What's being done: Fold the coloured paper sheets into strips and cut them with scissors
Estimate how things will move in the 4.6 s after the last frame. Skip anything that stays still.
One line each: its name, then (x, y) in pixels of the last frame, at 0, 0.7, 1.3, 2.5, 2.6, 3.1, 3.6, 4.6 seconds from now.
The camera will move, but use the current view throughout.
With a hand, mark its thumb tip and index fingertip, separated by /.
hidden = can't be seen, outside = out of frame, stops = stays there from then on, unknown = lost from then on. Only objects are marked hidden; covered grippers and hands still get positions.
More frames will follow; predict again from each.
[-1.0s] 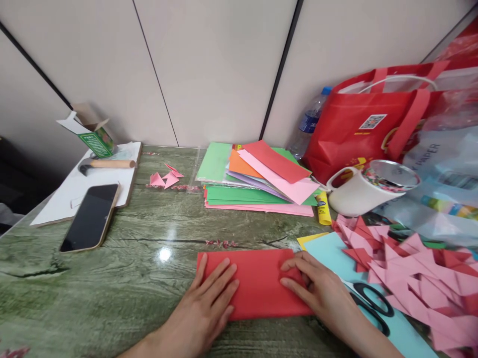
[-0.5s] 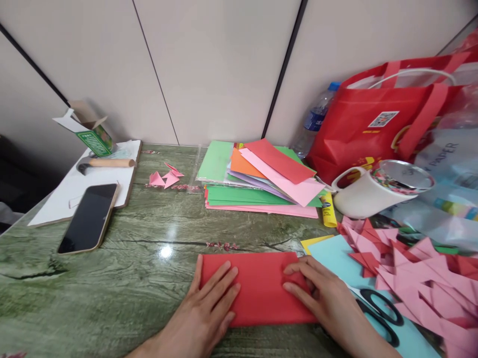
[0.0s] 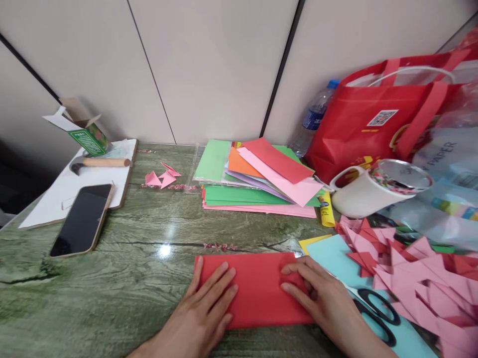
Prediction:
left hand: (226, 309)/(239, 288) (227, 306)/(240, 286) (225, 305)/(240, 286) (226, 309)/(239, 288) (225, 309)/(239, 288) (225, 309)/(239, 287) (224, 305)/(238, 286) (242, 296)/(242, 284)
right hand: (285, 283)/(282, 278) (285, 279)/(282, 264) (287, 271)/(286, 261) (287, 277)/(286, 263) (287, 277)/(286, 263) (287, 277)/(286, 264) (288, 274)/(286, 263) (289, 283)/(262, 278)

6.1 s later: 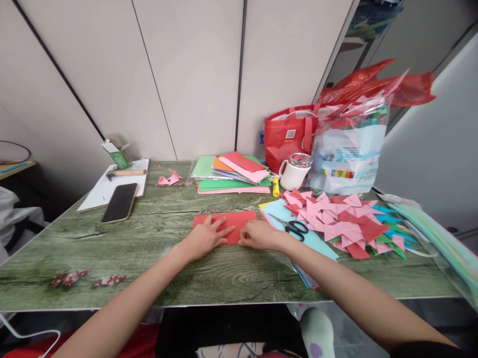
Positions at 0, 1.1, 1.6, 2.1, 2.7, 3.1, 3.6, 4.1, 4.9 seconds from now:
red folded paper sheet: (228, 227) (228, 229) (226, 229) (223, 228) (217, 217) (234, 126) (242, 161) hidden hidden
stack of folded coloured sheets: (239, 168) (239, 168) (239, 168) (239, 168) (239, 168) (239, 168) (239, 168) (237, 161) (224, 204)
left hand: (227, 241)/(234, 230) (208, 241)/(218, 229) (194, 243)/(204, 231) (202, 219)/(204, 222) (176, 193)/(175, 192) (179, 193)/(175, 192) (179, 194)/(175, 192) (182, 201)/(178, 194) (221, 199)/(212, 189)
right hand: (241, 243)/(245, 245) (245, 239)/(258, 237) (249, 240)/(261, 239) (249, 244)/(247, 235) (232, 231)/(231, 231) (253, 134)/(251, 140) (239, 187)/(235, 166) (239, 175)/(241, 170) (229, 214)/(232, 200)

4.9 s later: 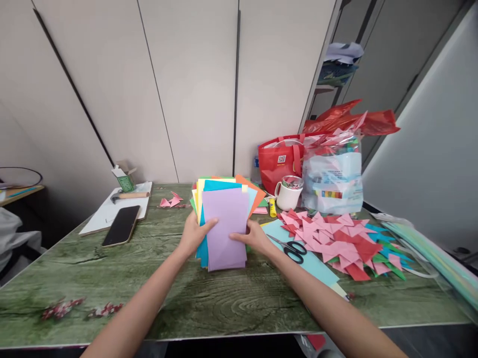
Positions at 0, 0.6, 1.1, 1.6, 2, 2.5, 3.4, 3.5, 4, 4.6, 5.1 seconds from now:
stack of folded coloured sheets: (224, 224) (200, 213) (201, 234) (203, 237) (201, 235) (200, 234) (217, 214) (219, 218) (213, 222) (219, 227) (219, 223)
pile of paper strips, light blue on top: (302, 259) (297, 267) (299, 261) (283, 236) (249, 175) (241, 196) (247, 201) stops
lilac folded paper sheet: (226, 229) (200, 216) (199, 231) (201, 234) (200, 233) (199, 233) (216, 219) (218, 226) (212, 238) (217, 239) (217, 240)
left hand: (221, 219)/(212, 210) (199, 215)/(194, 213) (193, 228)/(193, 223) (196, 229)/(195, 225) (194, 227)/(194, 224) (194, 224)/(192, 223) (208, 227)/(198, 210) (209, 227)/(198, 209) (213, 236)/(188, 211) (216, 229)/(197, 207) (215, 228)/(202, 215)
right hand: (229, 234)/(232, 220) (259, 233)/(257, 224) (277, 263)/(275, 243) (279, 238)/(277, 235) (245, 180)/(249, 175) (245, 216)/(242, 211) (228, 217)/(239, 200) (226, 221)/(240, 202) (218, 237)/(240, 207) (222, 231)/(240, 209) (224, 232)/(236, 215)

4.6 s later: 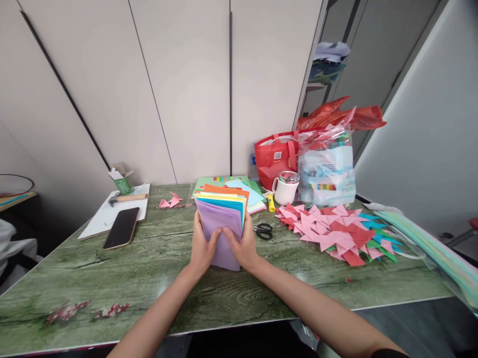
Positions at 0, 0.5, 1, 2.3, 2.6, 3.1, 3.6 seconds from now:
stack of folded coloured sheets: (221, 224) (221, 220) (223, 217) (211, 238) stops
lilac folded paper sheet: (220, 235) (219, 236) (223, 232) (211, 234) (209, 235) stops
left hand: (219, 225)/(198, 205) (218, 225)/(204, 213) (221, 223)/(214, 214) (206, 234)/(204, 220) (231, 251)/(225, 232) (231, 253)/(224, 233) (232, 256)/(230, 237)
right hand: (225, 227)/(241, 204) (226, 228)/(238, 211) (236, 228)/(244, 211) (226, 245)/(220, 231) (224, 246)/(219, 240) (222, 211)/(219, 212) (219, 210)/(219, 208)

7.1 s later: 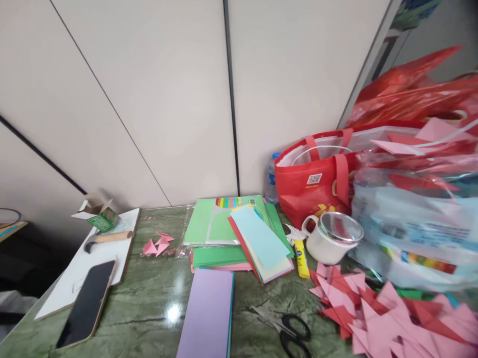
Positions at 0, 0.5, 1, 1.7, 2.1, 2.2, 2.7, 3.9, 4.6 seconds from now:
stack of folded coloured sheets: (208, 316) (214, 321) (216, 308) (211, 328) (209, 352) outside outside hidden hidden
black-handled scissors: (284, 329) (284, 329) (284, 329) (279, 326) (277, 318) (268, 319) (262, 356) outside outside
lilac folded paper sheet: (207, 314) (214, 312) (218, 285) (217, 287) (213, 289) (211, 290) (209, 288) (208, 292) (214, 288)

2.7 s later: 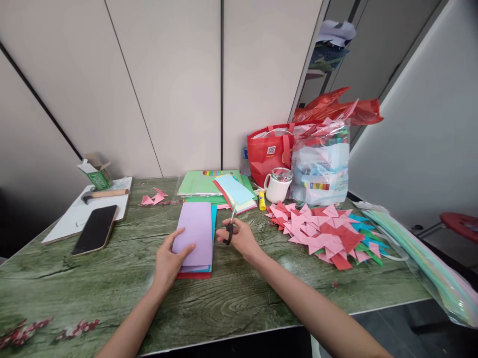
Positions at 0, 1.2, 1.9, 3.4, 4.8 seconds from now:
stack of folded coloured sheets: (196, 242) (193, 256) stops
black-handled scissors: (231, 226) (213, 227) (214, 211) (235, 200) (258, 201)
lilac folded paper sheet: (193, 234) (193, 231) (199, 225) (216, 221) (218, 208)
left hand: (194, 242)/(185, 229) (189, 238)/(180, 236) (198, 224)/(194, 225) (205, 201)/(206, 187) (169, 193)/(173, 199)
right hand: (217, 230)/(224, 223) (210, 231)/(207, 219) (203, 215)/(205, 208) (221, 205)/(222, 196) (241, 204)/(247, 199)

